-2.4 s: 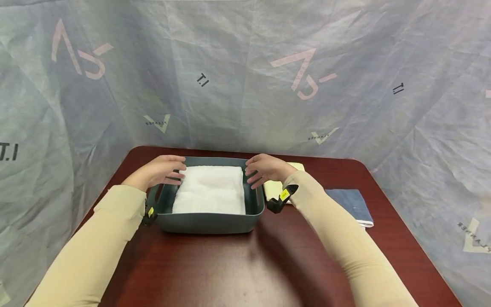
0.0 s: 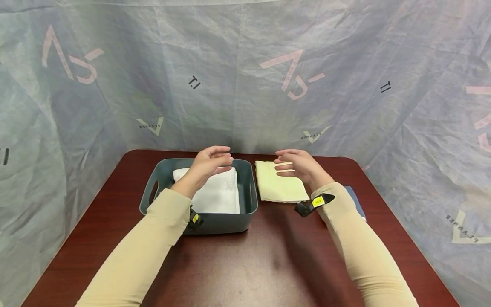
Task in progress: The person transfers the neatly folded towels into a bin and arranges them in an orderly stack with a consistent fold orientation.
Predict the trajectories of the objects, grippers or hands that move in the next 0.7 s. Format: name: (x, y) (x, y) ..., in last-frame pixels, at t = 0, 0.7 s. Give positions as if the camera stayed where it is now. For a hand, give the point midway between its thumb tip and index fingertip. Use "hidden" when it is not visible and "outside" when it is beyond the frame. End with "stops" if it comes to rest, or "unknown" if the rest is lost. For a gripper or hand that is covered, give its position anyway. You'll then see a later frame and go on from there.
left hand: (231, 155) (255, 158)
right hand: (279, 155) (293, 155)

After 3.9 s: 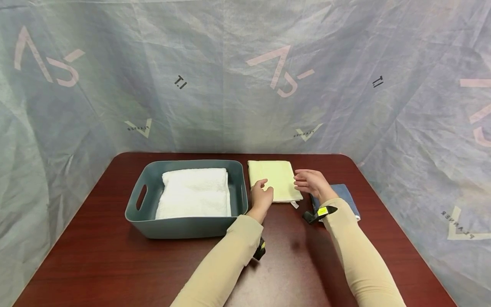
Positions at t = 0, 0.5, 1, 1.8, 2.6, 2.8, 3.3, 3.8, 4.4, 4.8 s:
folded pale yellow towel: (274, 181) (274, 181) (274, 181) (272, 187) (274, 191) (275, 191) (280, 192) (285, 189) (292, 186) (295, 184)
left hand: (269, 184) (262, 187) (258, 185) (253, 185) (254, 188) (255, 188) (256, 189) (263, 187) (270, 182) (272, 180)
right hand: (298, 173) (301, 176) (301, 178) (296, 186) (292, 187) (294, 186) (299, 184) (305, 180) (314, 177) (317, 175)

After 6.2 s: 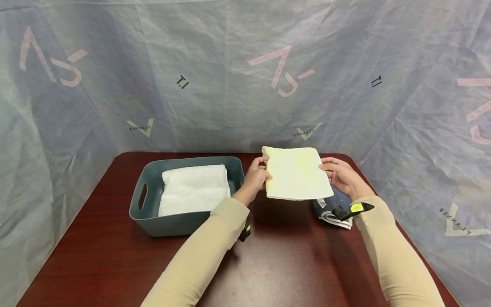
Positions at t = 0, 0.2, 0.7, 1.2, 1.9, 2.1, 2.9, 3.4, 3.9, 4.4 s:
folded pale yellow towel: (295, 172) (293, 172) (290, 169) (284, 166) (280, 163) (278, 162) (266, 160) (256, 158) (246, 158) (235, 158)
left hand: (271, 167) (270, 167) (264, 163) (260, 160) (254, 156) (251, 155) (239, 153) (230, 151) (220, 151) (208, 150)
right hand: (320, 164) (319, 164) (315, 161) (311, 158) (306, 155) (304, 154) (293, 152) (284, 150) (274, 150) (263, 150)

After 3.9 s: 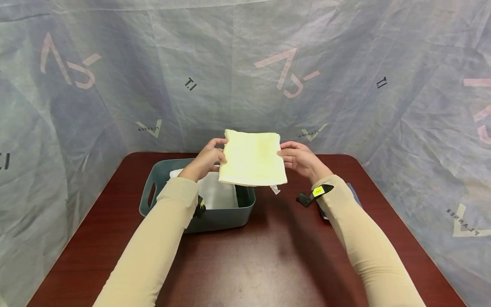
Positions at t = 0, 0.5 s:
folded pale yellow towel: (252, 158) (241, 157)
left hand: (226, 150) (216, 149)
right hand: (280, 150) (269, 150)

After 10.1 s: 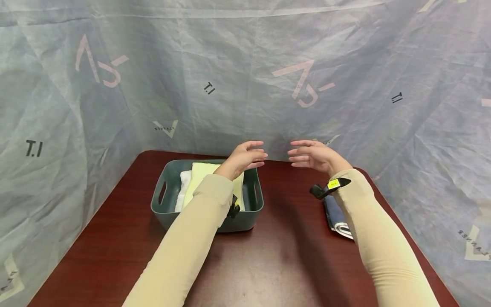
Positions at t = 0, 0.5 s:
left hand: (266, 148) (278, 152)

